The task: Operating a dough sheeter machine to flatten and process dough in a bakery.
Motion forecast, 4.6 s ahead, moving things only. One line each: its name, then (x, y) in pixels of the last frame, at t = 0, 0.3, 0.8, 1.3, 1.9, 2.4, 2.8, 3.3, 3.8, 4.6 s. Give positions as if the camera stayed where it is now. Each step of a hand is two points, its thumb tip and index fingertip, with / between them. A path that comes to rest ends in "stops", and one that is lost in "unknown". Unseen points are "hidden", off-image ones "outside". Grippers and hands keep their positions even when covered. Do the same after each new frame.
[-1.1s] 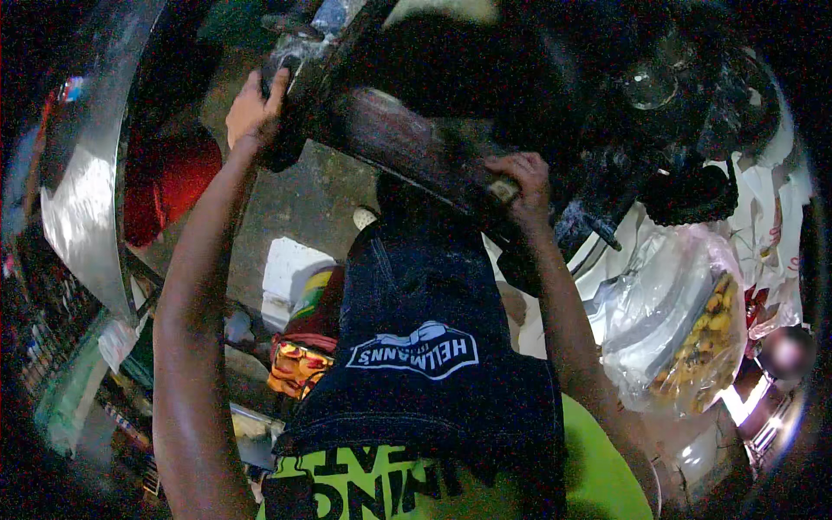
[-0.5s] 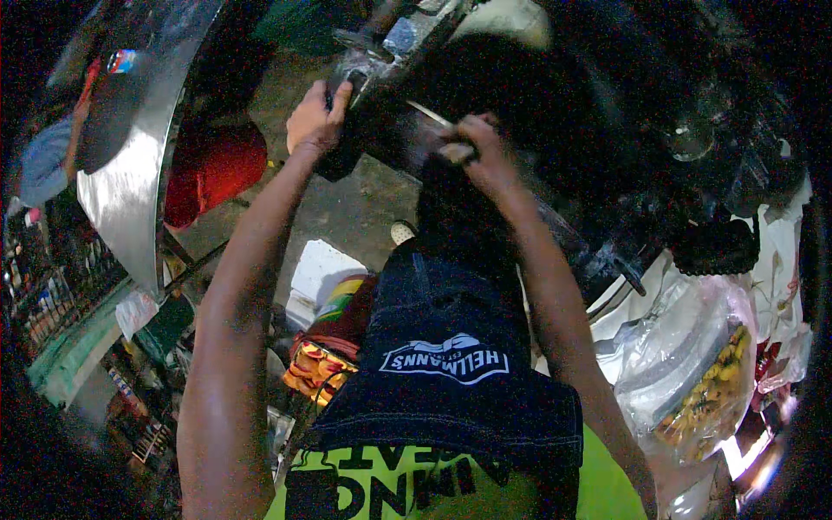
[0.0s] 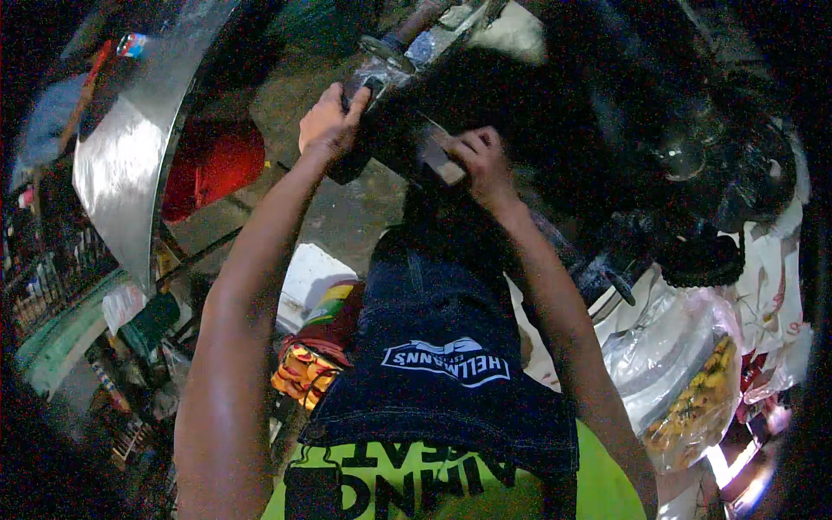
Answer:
metal dough scraper with wooden handle: (438, 152) (529, 236) (554, 218) (531, 156) (474, 121) (501, 129) (513, 161) (495, 135) (476, 118) (542, 179)
left hand: (369, 91)/(343, 94) (370, 95)/(344, 87) (339, 255)/(331, 238) (333, 336)/(332, 321) (345, 301)/(338, 290) (349, 121)/(328, 101) (381, 109)/(357, 90) (381, 105)/(354, 89) (366, 101)/(341, 95) (384, 102)/(359, 95)
right hand: (462, 167)/(454, 147) (532, 238)/(546, 221) (558, 214)/(594, 213) (507, 150)/(553, 134) (467, 125)/(507, 110) (505, 134)/(531, 127) (510, 155)/(555, 152) (502, 134)/(537, 121) (467, 128)/(512, 107) (541, 158)/(554, 150)

